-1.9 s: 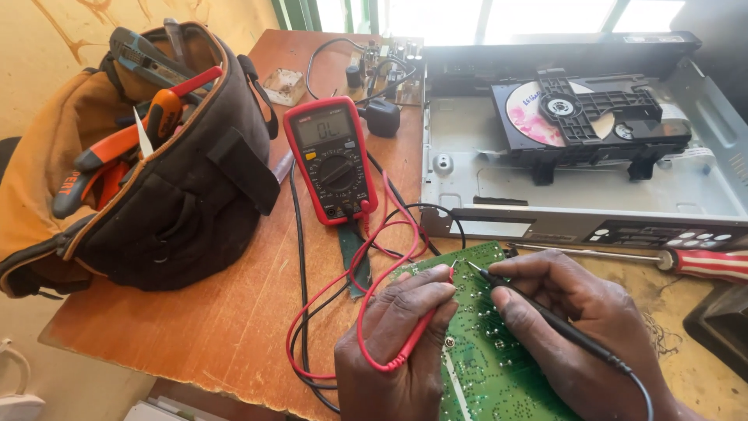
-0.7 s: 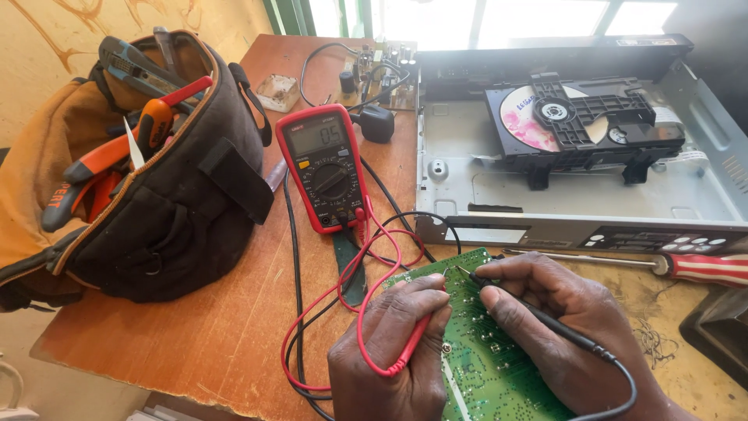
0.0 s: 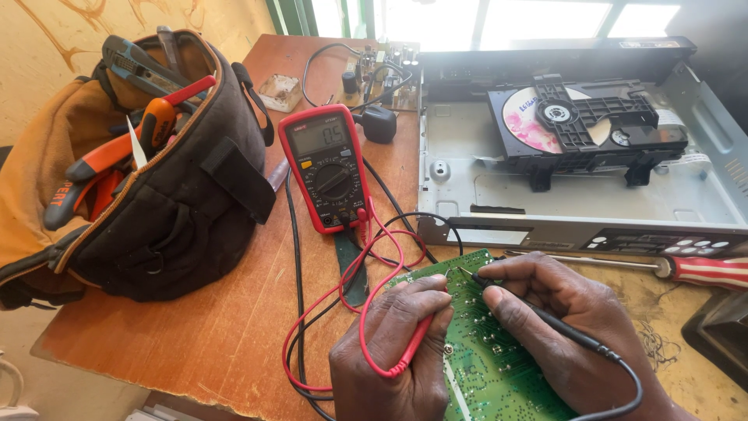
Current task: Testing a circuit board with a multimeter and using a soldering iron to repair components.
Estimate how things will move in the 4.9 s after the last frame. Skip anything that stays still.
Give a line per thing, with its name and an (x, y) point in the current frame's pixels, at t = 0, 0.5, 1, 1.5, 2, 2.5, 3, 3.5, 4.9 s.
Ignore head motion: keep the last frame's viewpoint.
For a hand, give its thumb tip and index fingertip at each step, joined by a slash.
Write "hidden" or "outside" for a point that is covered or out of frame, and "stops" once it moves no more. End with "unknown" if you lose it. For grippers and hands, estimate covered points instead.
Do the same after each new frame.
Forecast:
red multimeter probe: (420, 330) (417, 347) (418, 343) (411, 336) (392, 312) stops
black multimeter probe: (542, 316) (562, 326) (557, 327) (552, 322) (541, 286) stops
left hand: (447, 305)/(452, 302) (445, 316)/(448, 314) (445, 310)/(451, 315) (435, 309)/(441, 308) (423, 294)/(426, 285) (421, 291)/(424, 286) stops
right hand: (487, 300)/(475, 281) (506, 305)/(496, 301) (500, 308)/(489, 304) (495, 312)/(489, 291) (495, 290)/(484, 273) (497, 289)/(485, 274) (500, 288)/(489, 272) (498, 289)/(487, 273) (493, 287)/(482, 270)

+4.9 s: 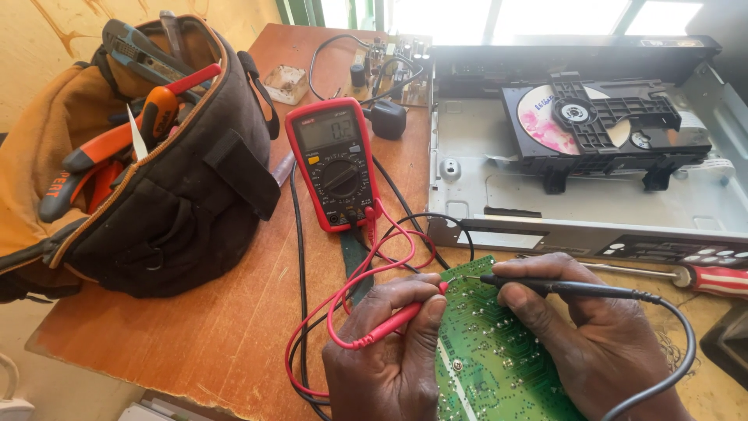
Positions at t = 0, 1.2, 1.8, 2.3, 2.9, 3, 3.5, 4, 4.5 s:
green circuit board: (492, 355) (492, 355) (489, 362) (487, 360) (488, 361) (488, 363) (493, 359) (483, 363) (477, 379)
red multimeter probe: (403, 316) (404, 319) (391, 371) (390, 368) (393, 362) (394, 361) (398, 357) (392, 380) (390, 389)
black multimeter probe: (559, 287) (616, 284) (647, 314) (639, 310) (643, 302) (645, 303) (640, 292) (604, 276) (560, 290)
left hand: (433, 296)/(439, 289) (435, 302)/(438, 292) (411, 368)/(412, 347) (408, 386)/(390, 372) (406, 383)/(391, 365) (403, 383)/(392, 365) (410, 381)/(391, 340) outside/(384, 408) outside/(376, 408)
right hand: (508, 292)/(496, 274) (569, 270)/(547, 255) (552, 328)/(600, 292) (557, 338)/(608, 298) (563, 339)/(613, 297) (566, 344)/(615, 294) (565, 306)/(608, 290) (523, 283)/(557, 272) (491, 312)/(519, 294)

